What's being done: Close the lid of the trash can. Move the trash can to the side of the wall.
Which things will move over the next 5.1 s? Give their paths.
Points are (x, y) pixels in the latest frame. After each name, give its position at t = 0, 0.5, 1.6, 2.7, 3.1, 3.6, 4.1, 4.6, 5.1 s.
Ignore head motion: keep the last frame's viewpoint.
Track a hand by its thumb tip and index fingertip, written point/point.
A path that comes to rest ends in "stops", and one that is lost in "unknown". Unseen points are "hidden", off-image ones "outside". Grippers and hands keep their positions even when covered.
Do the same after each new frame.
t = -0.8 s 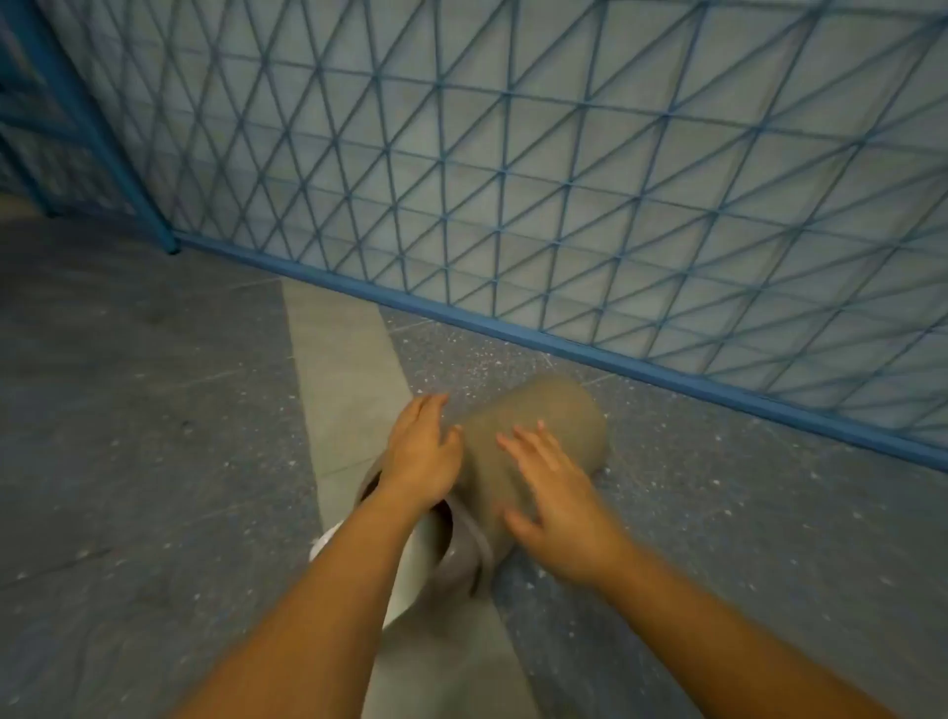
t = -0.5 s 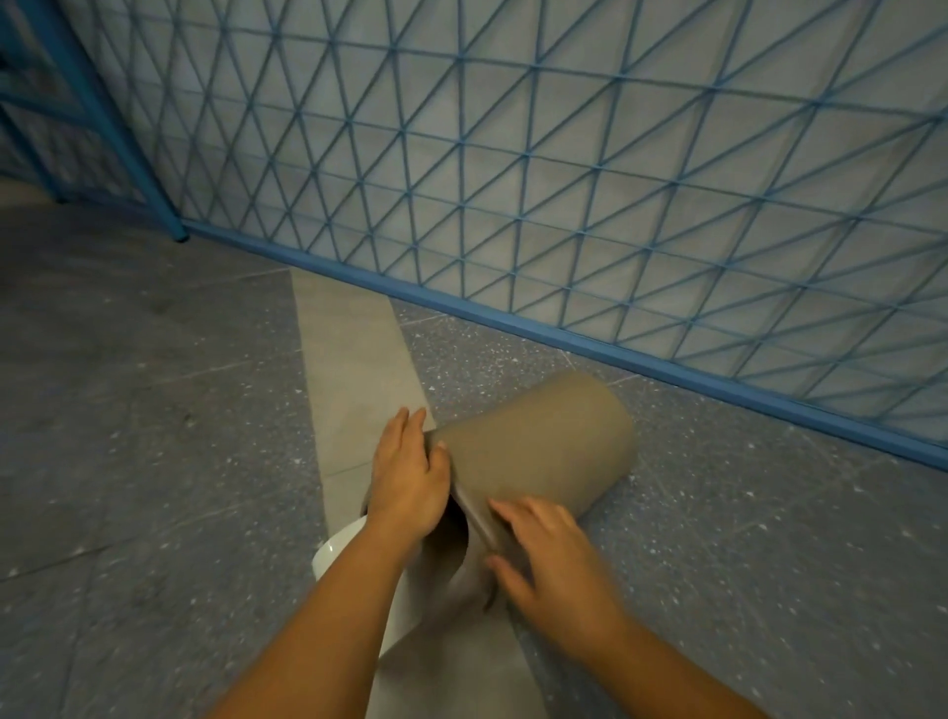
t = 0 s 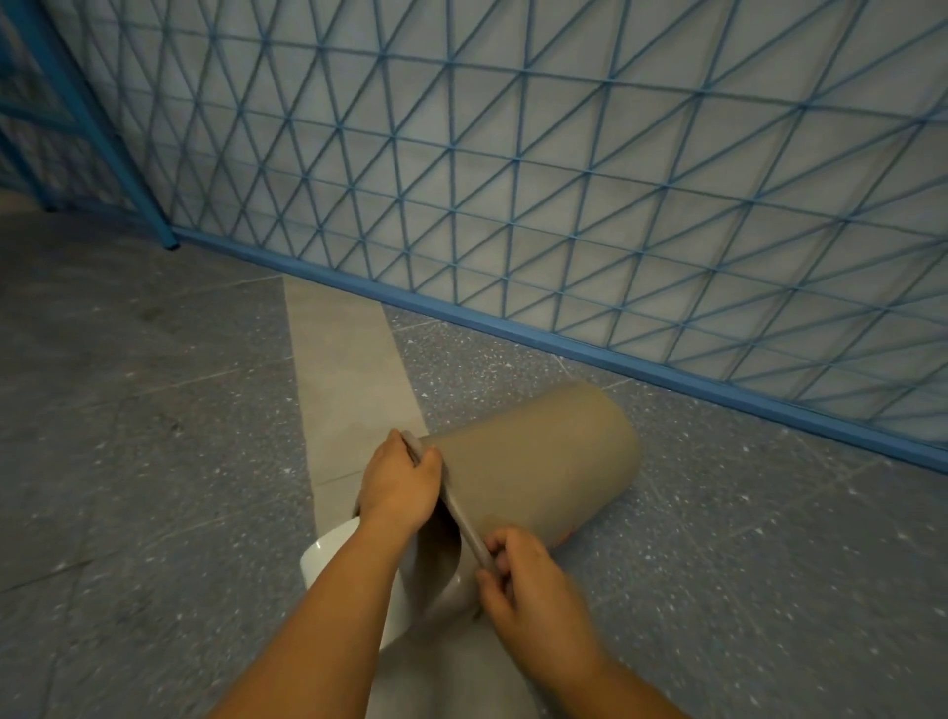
brown plastic trash can: (511, 482) (593, 453) (675, 454) (662, 439) (679, 459) (683, 460) (699, 464) (739, 431) (748, 377)
white swing lid: (338, 563) (427, 406) (735, 366) (694, 374) (711, 385) (715, 388) (732, 390) (789, 363) (799, 306)
left hand: (432, 450)/(420, 462) (604, 371)/(581, 310) (720, 362)/(670, 293) (607, 448)/(600, 444) (582, 407)/(587, 413) (585, 408)/(584, 395) (594, 413)/(600, 407) (647, 387)/(649, 381) (674, 329)/(665, 326)
right hand: (478, 576)/(481, 556) (579, 505)/(588, 495) (732, 497)/(718, 483) (781, 434)/(768, 444) (785, 480)/(757, 484) (805, 444)/(780, 444) (815, 480)/(797, 463) (866, 450)/(848, 438) (863, 379)/(853, 375)

